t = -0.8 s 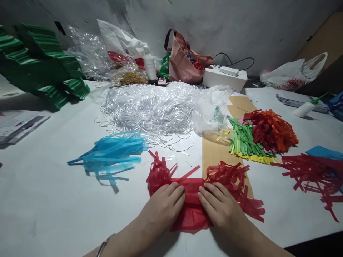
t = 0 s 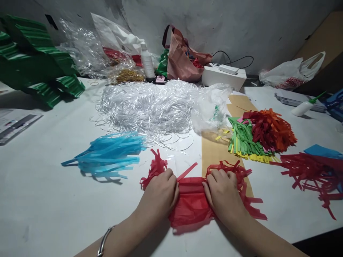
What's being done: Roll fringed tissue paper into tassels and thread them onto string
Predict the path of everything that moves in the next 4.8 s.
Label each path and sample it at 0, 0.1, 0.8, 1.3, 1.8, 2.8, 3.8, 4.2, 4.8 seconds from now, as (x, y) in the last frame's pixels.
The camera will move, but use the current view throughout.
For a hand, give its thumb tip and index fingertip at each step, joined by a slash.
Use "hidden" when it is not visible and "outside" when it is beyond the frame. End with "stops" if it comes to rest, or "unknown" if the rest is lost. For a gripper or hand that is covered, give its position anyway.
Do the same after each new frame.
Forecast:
red fringed tissue paper tassel: (191, 186) (192, 186) (188, 183) (190, 183) (191, 183) (189, 184) (189, 182) (187, 183) (222, 148)
left hand: (175, 182)/(174, 190) (175, 182)/(174, 189) (180, 190)/(184, 193) (175, 185)/(177, 192) (175, 183)/(178, 187) (178, 186)/(181, 189) (182, 181)/(182, 190) (189, 197)/(190, 201) (185, 196)/(189, 179)
right hand: (208, 179)/(207, 185) (210, 181)/(204, 184) (195, 189)/(195, 196) (206, 183)/(202, 190) (206, 180)/(202, 184) (200, 186)/(198, 193) (196, 186)/(196, 191) (192, 174)/(194, 180) (239, 122)/(241, 127)

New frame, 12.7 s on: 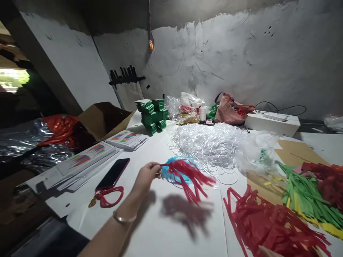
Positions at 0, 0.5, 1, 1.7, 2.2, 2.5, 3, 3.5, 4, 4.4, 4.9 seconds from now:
red fringed tissue paper tassel: (185, 173) (178, 162) stops
red fringed tissue paper sheet: (271, 227) (271, 227) (272, 224) (271, 247) (271, 255) (259, 253) outside (260, 252) (263, 248) (265, 251) outside
left hand: (163, 164)/(163, 168) (197, 182)/(197, 177) (263, 256)/(273, 242) outside outside/(268, 249) (217, 216)/(218, 203) outside (232, 229)/(241, 241) (237, 223)/(242, 231) (250, 245)/(258, 251) outside

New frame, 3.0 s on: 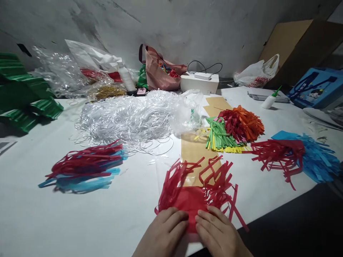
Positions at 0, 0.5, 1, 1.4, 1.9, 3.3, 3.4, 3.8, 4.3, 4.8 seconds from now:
red fringed tissue paper sheet: (192, 203) (187, 199) (188, 196) (189, 197) (189, 209) (186, 206) (184, 211) (186, 214) (188, 211) (182, 215)
left hand: (181, 227)/(192, 225) (165, 197)/(174, 200) (170, 188)/(175, 192) (177, 202)/(184, 201) (176, 216)/(183, 221) (180, 209)/(183, 211) (180, 211)/(180, 218) (171, 215)/(177, 220) (168, 207)/(174, 213) (175, 214)/(180, 220)
right hand: (206, 233)/(195, 229) (198, 190)/(194, 190) (194, 209)/(186, 207) (195, 208)/(188, 209) (204, 214)/(197, 216) (190, 206)/(191, 215) (189, 211)/(189, 217) (203, 209)/(198, 215) (205, 202)/(203, 207) (187, 214)/(187, 220)

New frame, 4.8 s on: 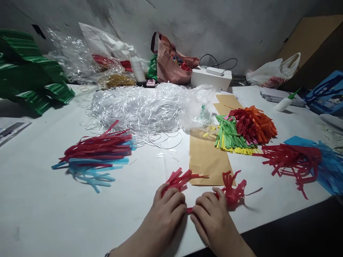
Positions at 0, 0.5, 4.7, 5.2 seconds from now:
red fringed tissue paper sheet: (189, 210) (194, 210) (186, 223) (188, 233)
right hand: (194, 209)/(194, 216) (209, 203)/(205, 209) (192, 229)/(191, 236) (191, 234)/(197, 251)

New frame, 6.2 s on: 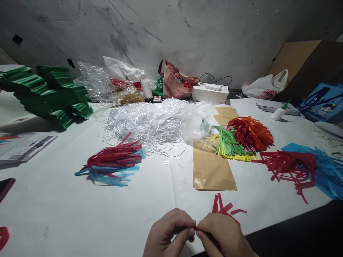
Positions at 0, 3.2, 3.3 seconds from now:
right hand: (203, 231)/(197, 238) (243, 162)/(240, 150) (247, 148)/(245, 138)

